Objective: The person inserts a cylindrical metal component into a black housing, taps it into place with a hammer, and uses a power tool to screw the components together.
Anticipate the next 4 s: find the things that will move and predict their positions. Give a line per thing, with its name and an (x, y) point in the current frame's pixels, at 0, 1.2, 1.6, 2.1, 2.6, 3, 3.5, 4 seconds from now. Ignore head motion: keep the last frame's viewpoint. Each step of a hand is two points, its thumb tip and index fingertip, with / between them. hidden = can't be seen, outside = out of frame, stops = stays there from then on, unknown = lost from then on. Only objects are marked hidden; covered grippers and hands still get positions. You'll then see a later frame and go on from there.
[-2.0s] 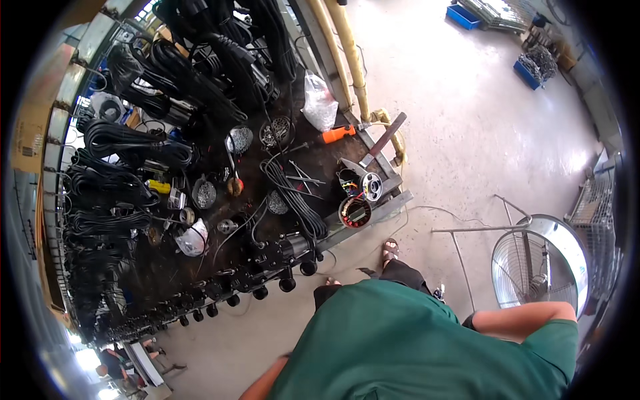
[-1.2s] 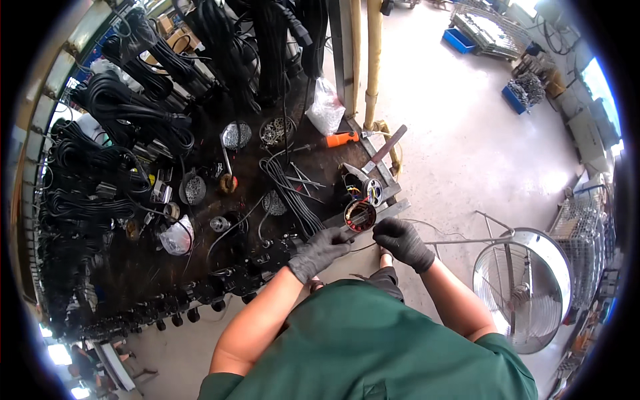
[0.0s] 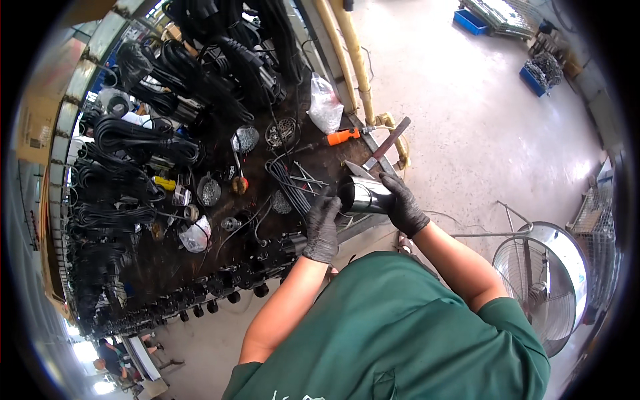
stainless steel cylindrical motor housing: (365, 196) (359, 176) (362, 177) (368, 191) (356, 202) (322, 208) (343, 217) (348, 228)
left hand: (337, 200)/(338, 195) (351, 193)/(351, 199) (359, 195)/(355, 198) (346, 181)/(346, 179) (347, 166)/(348, 166) (327, 186)/(327, 184) (337, 213)/(343, 205) (332, 225)/(336, 220)
right hand: (388, 181)/(378, 174) (363, 178)/(363, 167) (361, 188)/(371, 168) (383, 195)/(371, 180) (363, 227)/(349, 175) (341, 235)/(327, 223) (346, 239)/(331, 229) (379, 199)/(381, 181)

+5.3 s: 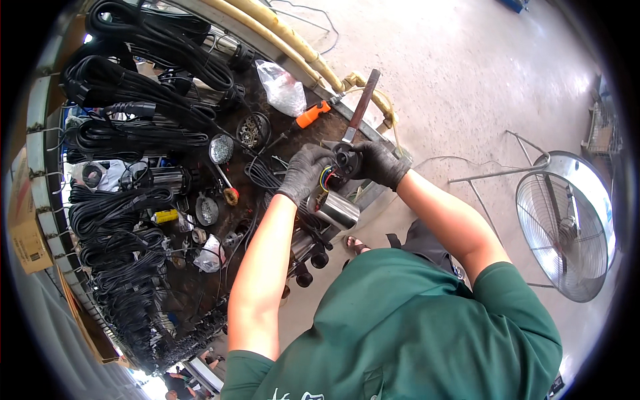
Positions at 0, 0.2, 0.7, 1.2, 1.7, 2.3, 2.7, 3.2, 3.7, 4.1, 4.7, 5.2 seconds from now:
stainless steel cylindrical motor housing: (336, 209) (336, 209) (336, 209) (336, 209) (336, 209) (336, 209) (336, 209) (336, 209) (336, 210) (339, 207) (346, 192) (341, 199)
round metal end cap with holes: (345, 161) (347, 159) (350, 154) (347, 155) (345, 154) (343, 154) (338, 154) (338, 157) (339, 158) (332, 161) (313, 188) (322, 193)
left hand: (327, 161)/(330, 155) (342, 155)/(344, 148) (349, 150)/(345, 143) (332, 160)/(324, 151) (329, 162)/(322, 151) (325, 164)/(322, 152) (317, 149)/(317, 137) (316, 155)/(318, 141) (325, 207)/(312, 203) (349, 213)/(335, 211) (357, 199)/(339, 187) (328, 195)/(329, 187)
right hand: (351, 151)/(341, 152) (350, 142)/(340, 146) (346, 159)/(337, 154) (352, 151)/(339, 151) (353, 163)/(341, 152) (350, 156)/(341, 154) (344, 154)/(335, 149) (341, 172)/(329, 157) (349, 171)/(338, 171) (345, 158)/(334, 163) (350, 184)/(339, 174) (360, 185)/(338, 174)

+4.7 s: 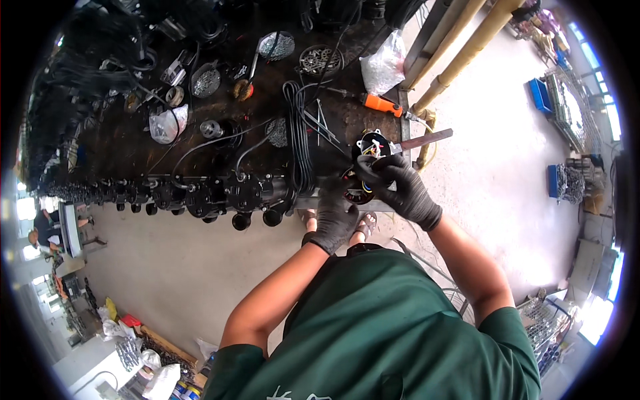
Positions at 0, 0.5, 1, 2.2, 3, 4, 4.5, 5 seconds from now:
stainless steel cylindrical motor housing: (357, 188) (355, 192) (364, 192) (374, 194) (383, 198) (403, 210) (401, 213) (407, 216)
round metal end cap with holes: (368, 172) (354, 185) (353, 184) (356, 183) (349, 180) (362, 184) (360, 187) (370, 197)
left hand: (356, 200)/(353, 179) (341, 177)/(346, 171) (347, 174)/(351, 165) (346, 202)/(379, 160) (341, 194)/(383, 165) (377, 222)/(380, 172) (373, 220)/(378, 169) (375, 233)/(386, 174)
right hand: (377, 190)/(375, 174) (383, 199)/(382, 177) (372, 169)/(363, 164) (355, 207)/(376, 181) (339, 196)/(368, 173) (367, 240)/(387, 198) (374, 245)/(376, 200) (396, 247)/(374, 200)

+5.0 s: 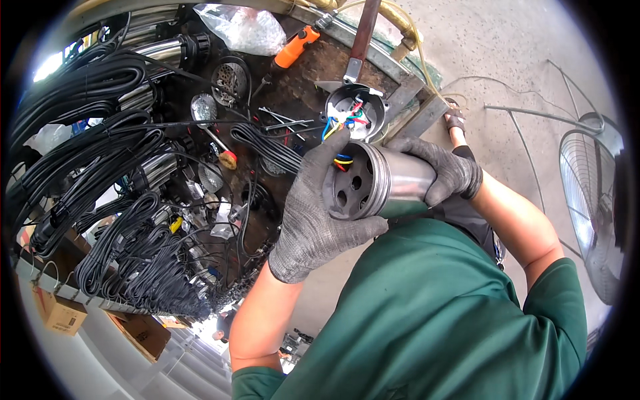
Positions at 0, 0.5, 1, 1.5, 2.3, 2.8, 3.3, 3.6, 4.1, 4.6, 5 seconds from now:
stainless steel cylindrical motor housing: (400, 180) (397, 182) (400, 194) (399, 198) (391, 192) (365, 164) (370, 163) (370, 162) (370, 163) (364, 159) (360, 161)
round metal end cap with holes: (353, 181) (345, 182) (348, 202) (348, 203) (339, 197) (337, 174) (353, 173) (356, 175) (358, 176) (352, 175) (347, 175)
left hand: (380, 229)/(342, 141) (382, 233)/(335, 146) (371, 252)/(341, 160) (365, 251)/(338, 160) (373, 237)/(332, 160) (368, 198)/(329, 146) (376, 193)/(333, 146) (377, 194)/(335, 149) (381, 191)/(346, 141) (375, 193)/(338, 150) (373, 196)/(335, 151)
right hand: (434, 208)/(383, 153) (430, 206)/(381, 154) (433, 216)/(377, 164) (432, 215)/(374, 169) (427, 208)/(376, 169) (379, 186)/(353, 134) (372, 182)/(348, 137) (375, 182)/(353, 138) (381, 181)/(351, 142) (378, 187)/(358, 137) (369, 194)/(358, 140)

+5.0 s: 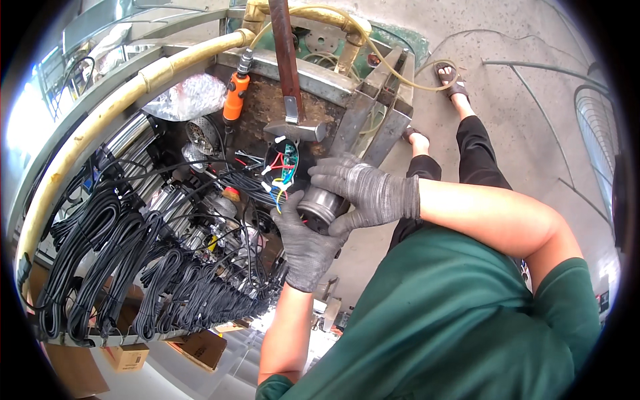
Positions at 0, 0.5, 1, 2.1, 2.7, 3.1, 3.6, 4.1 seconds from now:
stainless steel cylindrical motor housing: (325, 199) (323, 203) (332, 211) (331, 190) (328, 202) (323, 216) (333, 191) (331, 186)
round metal end cap with holes: (315, 217) (317, 221) (324, 206) (322, 194) (321, 207) (320, 214) (322, 211) (312, 210)
hammer with brown handle: (286, 62) (286, 62) (286, 62) (286, 62) (286, 62) (297, 74) (335, 72) (405, 238)
left hand: (349, 226)/(300, 195) (359, 225)/(287, 203) (371, 188)/(314, 175) (353, 170)/(314, 172) (361, 178)/(318, 175) (304, 216)/(277, 195) (312, 201)/(269, 178) (300, 199)/(269, 179)
right hand: (338, 233)/(317, 180) (347, 235)/(315, 181) (339, 239)/(286, 233) (310, 210)/(297, 200) (316, 217)/(286, 222) (295, 68)/(283, 78) (330, 83)/(319, 75) (397, 249)/(393, 225)

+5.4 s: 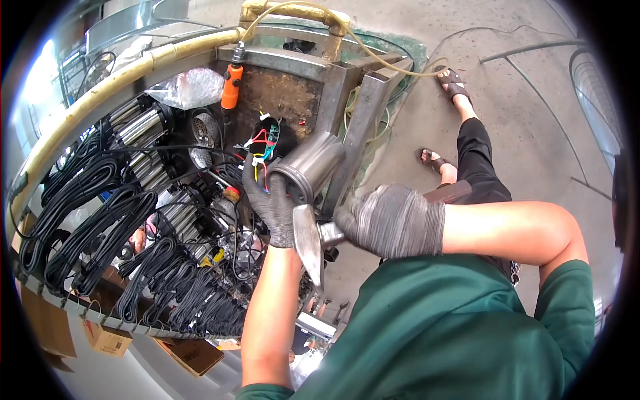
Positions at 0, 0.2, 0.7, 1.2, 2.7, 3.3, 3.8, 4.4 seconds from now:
stainless steel cylindrical motor housing: (312, 162) (312, 162) (310, 165) (326, 125) (322, 131) (322, 140) (314, 157) (304, 170)
round metal end cap with holes: (290, 185) (289, 185) (288, 183) (308, 113) (307, 116) (314, 131) (308, 151) (299, 166)
hammer with brown handle: (360, 224) (368, 245) (363, 222) (411, 204) (308, 207) (295, 177) (313, 167) (343, 37)
left hand: (276, 171)/(250, 155) (277, 170)/(250, 155) (278, 166)/(251, 148) (286, 125)/(273, 100) (282, 137)/(250, 113) (291, 142)/(252, 129) (288, 157)/(270, 142) (301, 213)/(290, 197)
right hand: (359, 230)/(358, 216) (358, 245)/(354, 231) (362, 225)/(363, 216) (390, 183)/(386, 163) (306, 177)/(311, 170) (312, 167)/(307, 149) (325, 158)/(324, 151) (321, 51)/(304, 30)

